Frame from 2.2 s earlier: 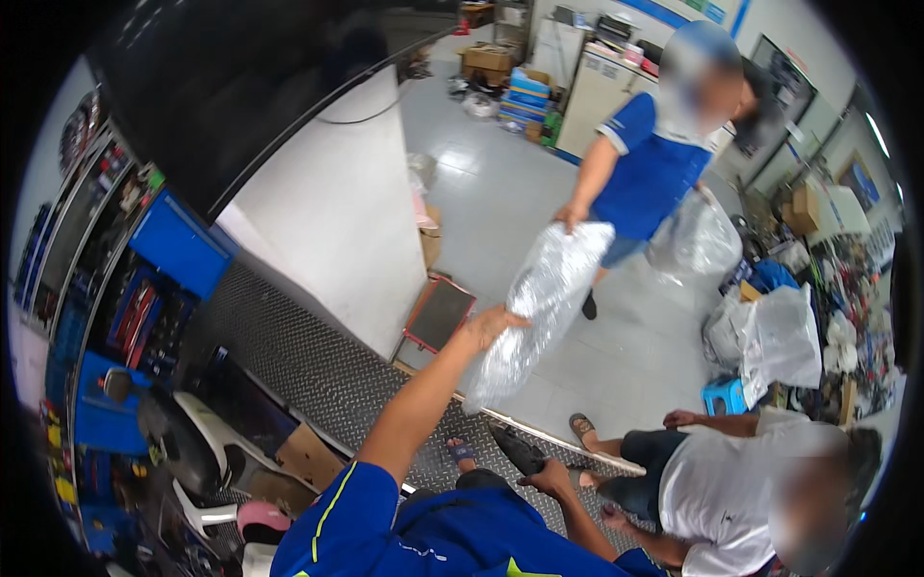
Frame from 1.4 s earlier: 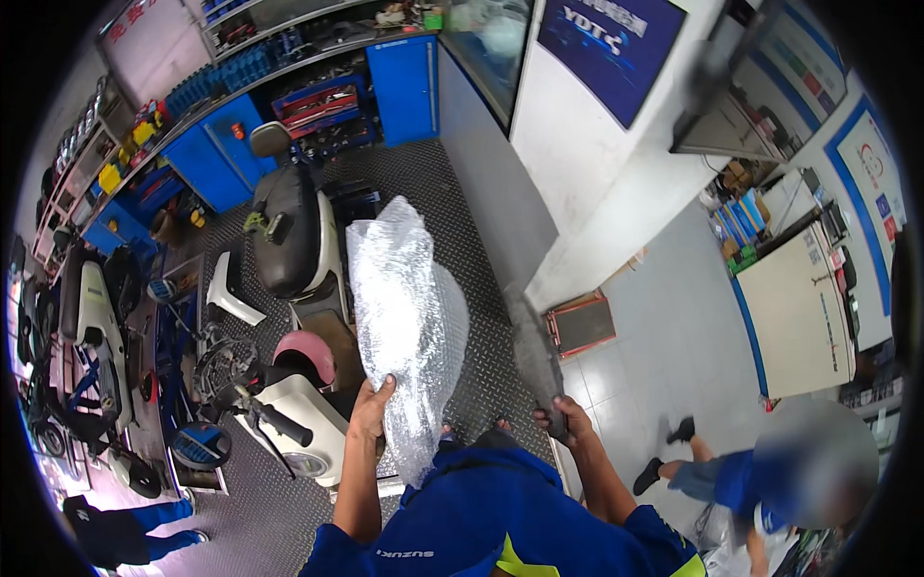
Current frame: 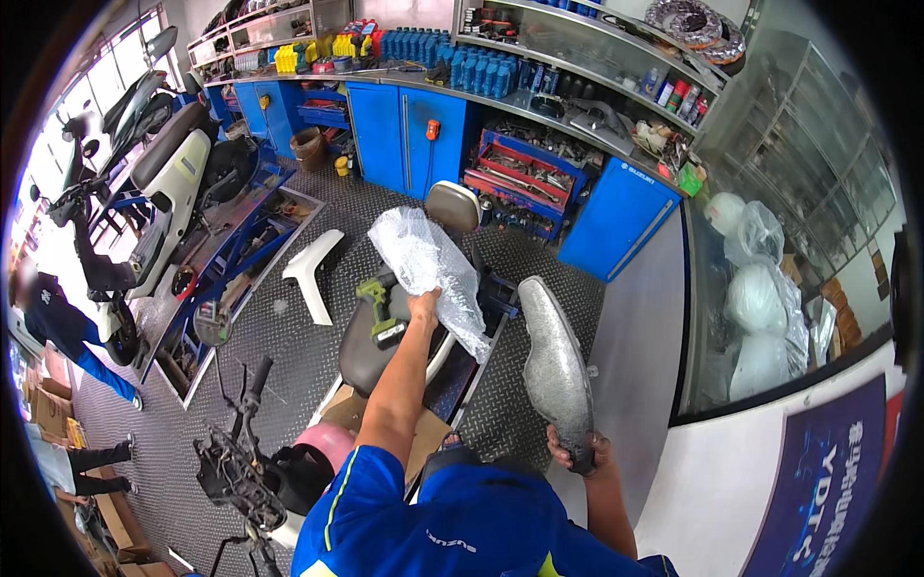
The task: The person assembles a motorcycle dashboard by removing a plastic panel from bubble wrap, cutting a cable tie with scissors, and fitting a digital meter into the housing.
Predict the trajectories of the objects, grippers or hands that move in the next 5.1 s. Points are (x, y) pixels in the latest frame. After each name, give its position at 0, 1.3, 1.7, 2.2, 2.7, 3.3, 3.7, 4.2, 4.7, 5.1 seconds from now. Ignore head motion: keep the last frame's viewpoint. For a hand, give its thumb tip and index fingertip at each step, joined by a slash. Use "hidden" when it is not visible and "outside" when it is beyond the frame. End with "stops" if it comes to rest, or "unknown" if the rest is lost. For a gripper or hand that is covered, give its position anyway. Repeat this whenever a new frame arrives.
bubble-wrapped part: (432, 274) (427, 256) (420, 238) stops
long dark plastic dashboard panel: (557, 372) (484, 251) (457, 291) (453, 302) (456, 303) (465, 291) (467, 289) (471, 288) (480, 286) (475, 281)
left hand: (443, 289)/(427, 284) (425, 268)/(409, 274) (456, 272)/(407, 271) (468, 286)/(398, 275) (467, 294)/(407, 277) (492, 281)/(414, 261) (486, 275)/(421, 266) (436, 243)/(392, 241) (445, 237)/(410, 228) (453, 240)/(413, 226)
right hand: (596, 438)/(554, 430) (539, 291)/(514, 264) (521, 323)/(479, 287) (480, 313)/(438, 287) (472, 305)/(442, 281) (467, 275)/(466, 275) (471, 273)/(475, 273) (470, 278)/(482, 271) (467, 272)/(444, 242) (465, 258)/(452, 261)

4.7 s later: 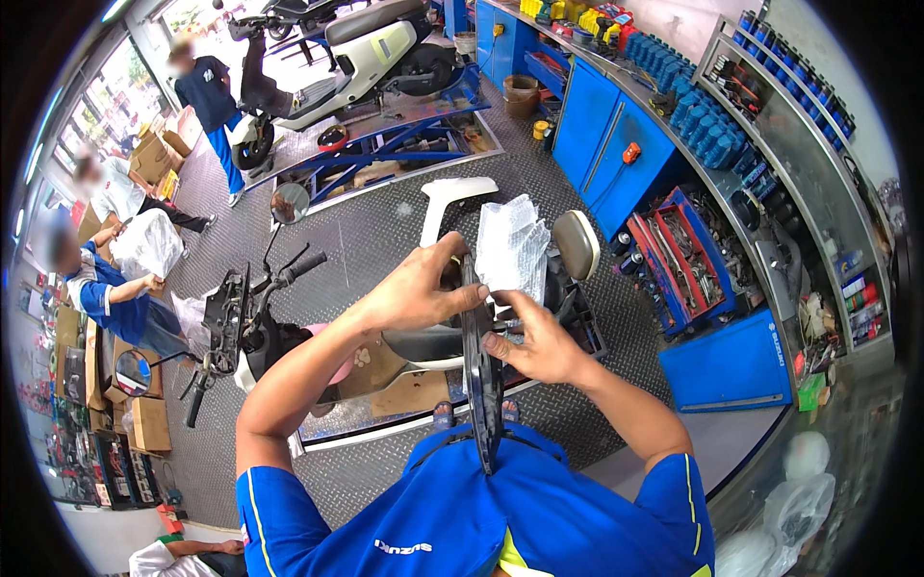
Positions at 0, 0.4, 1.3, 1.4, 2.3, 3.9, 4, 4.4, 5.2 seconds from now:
long dark plastic dashboard panel: (481, 364) (467, 359) (455, 357) (456, 358) (461, 370) (436, 379) (436, 380) (431, 374) (428, 368)
left hand: (483, 295)/(467, 259) (468, 310)/(451, 265) (431, 274)/(427, 299) (430, 277)/(426, 303) (422, 293)/(428, 310) (448, 344)/(433, 302) (447, 343)/(433, 302) (440, 337)/(418, 303) (449, 402)/(415, 329)
right hand: (478, 343)/(495, 294) (479, 331)/(480, 319) (469, 334)/(460, 311) (467, 336)/(459, 313) (468, 339)/(453, 331) (447, 365)/(449, 357) (447, 365)/(450, 357) (439, 369)/(438, 345) (451, 437)/(452, 369)

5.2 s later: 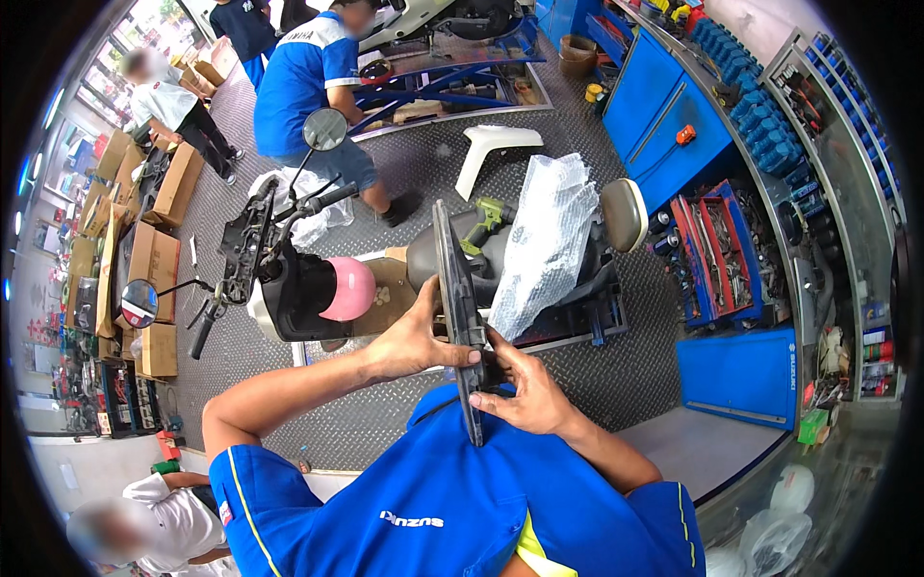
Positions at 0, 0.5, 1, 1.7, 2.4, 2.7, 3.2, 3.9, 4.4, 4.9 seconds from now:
long dark plastic dashboard panel: (461, 320) (454, 327) (464, 330) (456, 339) (450, 341) (446, 341) (445, 332) (446, 333) (467, 331) (475, 315)
left hand: (479, 362)/(451, 275) (472, 366)/(444, 289) (480, 373)/(451, 291) (478, 376)/(449, 304) (469, 382)/(450, 311) (463, 383)/(453, 315) (452, 348)/(456, 308) (437, 316)/(461, 309) (474, 344)/(469, 297) (473, 403)/(480, 343)
right hand: (472, 399)/(485, 325) (467, 391)/(477, 328) (476, 388)/(471, 340) (472, 393)/(462, 363) (467, 394)/(457, 364) (471, 393)/(460, 344) (473, 386)/(485, 319) (488, 391)/(499, 343) (468, 369)/(470, 312) (473, 359)/(479, 297)

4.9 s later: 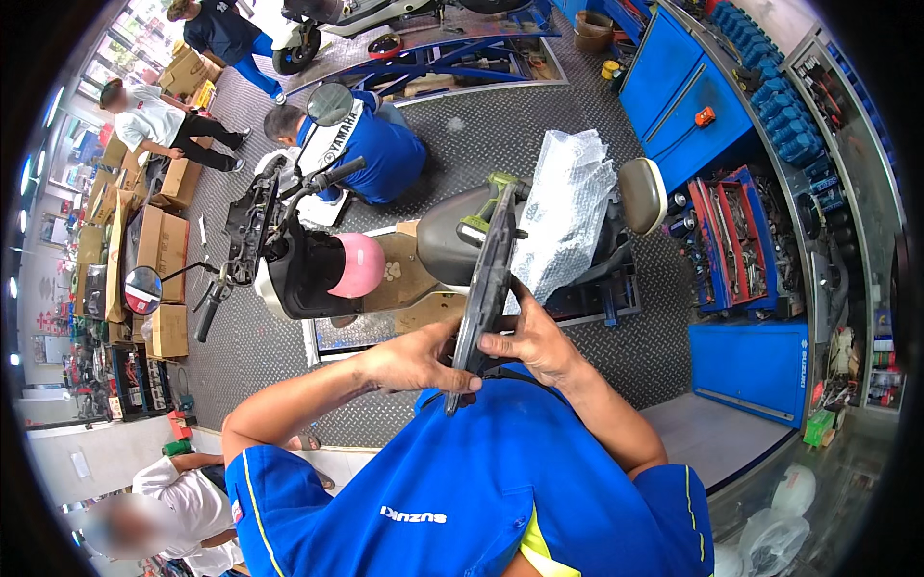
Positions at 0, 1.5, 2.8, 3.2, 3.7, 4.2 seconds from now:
long dark plastic dashboard panel: (485, 297) (482, 318) (469, 330) stops
left hand: (481, 391)/(490, 327) (469, 403)/(490, 355) (491, 356)/(471, 257) (483, 355)/(460, 258) stops
right hand: (482, 344)/(490, 278) (489, 368)/(486, 289) (478, 347)/(456, 256) (471, 342)/(442, 262) stops

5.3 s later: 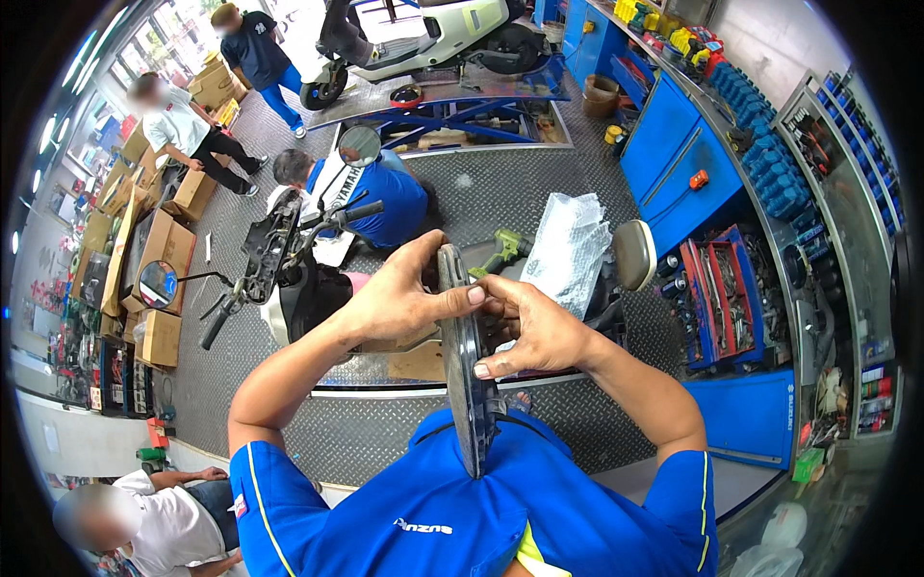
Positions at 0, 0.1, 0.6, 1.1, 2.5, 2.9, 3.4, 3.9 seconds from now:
long dark plastic dashboard panel: (466, 359) (467, 359) (478, 361) (479, 363) (499, 321) (487, 333) (482, 360) (473, 368)
left hand: (486, 297)/(459, 256) (490, 300)/(465, 260) (505, 302)/(472, 269) (498, 304)/(470, 245) (478, 433)/(485, 386) (499, 329)/(466, 273) (495, 356)/(472, 296) (494, 369)/(458, 315)
right hand: (479, 373)/(464, 308) (483, 373)/(469, 309) (494, 377)/(481, 312) (495, 377)/(482, 314) (511, 359)/(491, 307) (504, 367)/(479, 323) (498, 393)/(472, 351) (489, 406)/(478, 347)

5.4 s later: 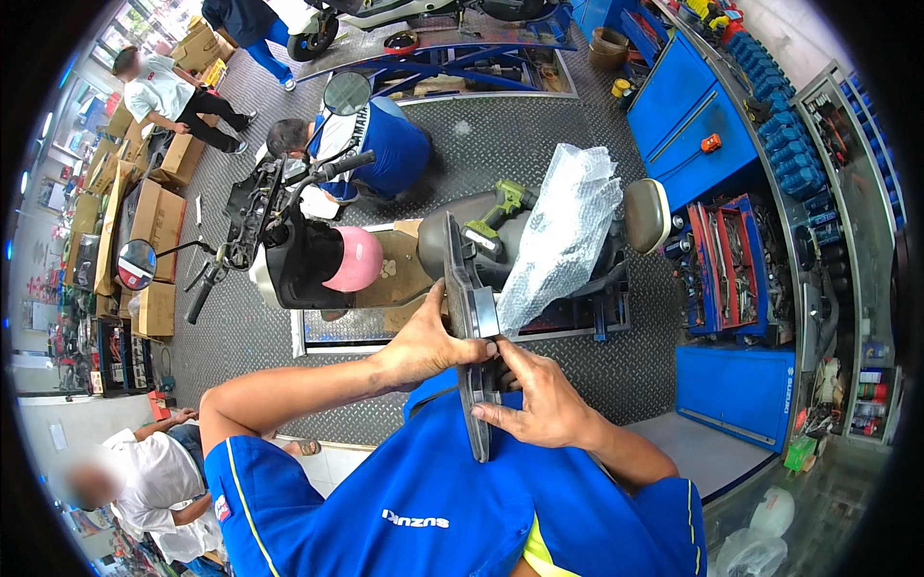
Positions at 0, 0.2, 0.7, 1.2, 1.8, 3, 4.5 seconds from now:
long dark plastic dashboard panel: (471, 336) (471, 346) (470, 352) (472, 346) (472, 337) (488, 337) (500, 302)
left hand: (493, 352)/(464, 285) (493, 358)/(468, 294) (491, 368)/(470, 303) (488, 409)/(464, 326) (490, 408)/(482, 338) (467, 432)/(492, 357) (482, 310)/(461, 234)
right hand: (480, 401)/(493, 345) (483, 408)/(488, 351) (485, 410)/(490, 353) (488, 390)/(490, 337) (476, 371)/(481, 349) (499, 361)/(512, 320) (474, 362)/(506, 267)

